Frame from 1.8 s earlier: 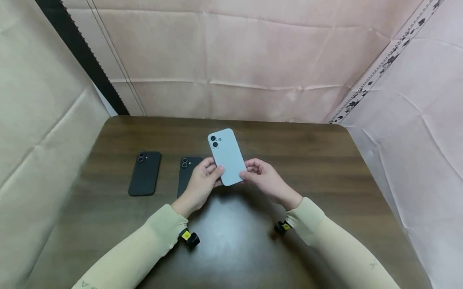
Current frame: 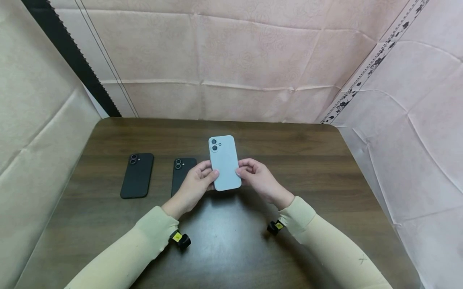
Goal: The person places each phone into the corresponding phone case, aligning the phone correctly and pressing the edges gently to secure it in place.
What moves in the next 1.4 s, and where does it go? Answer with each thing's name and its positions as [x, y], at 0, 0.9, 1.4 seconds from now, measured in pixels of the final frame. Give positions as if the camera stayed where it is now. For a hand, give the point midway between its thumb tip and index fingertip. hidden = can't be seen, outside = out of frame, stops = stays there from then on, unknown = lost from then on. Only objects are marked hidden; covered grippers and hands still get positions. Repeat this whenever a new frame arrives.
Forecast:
phone in light blue case: [225, 162] [225, 171] [222, 181]
left hand: [218, 167] [219, 179] [213, 183]
right hand: [234, 169] [243, 169] [254, 164]

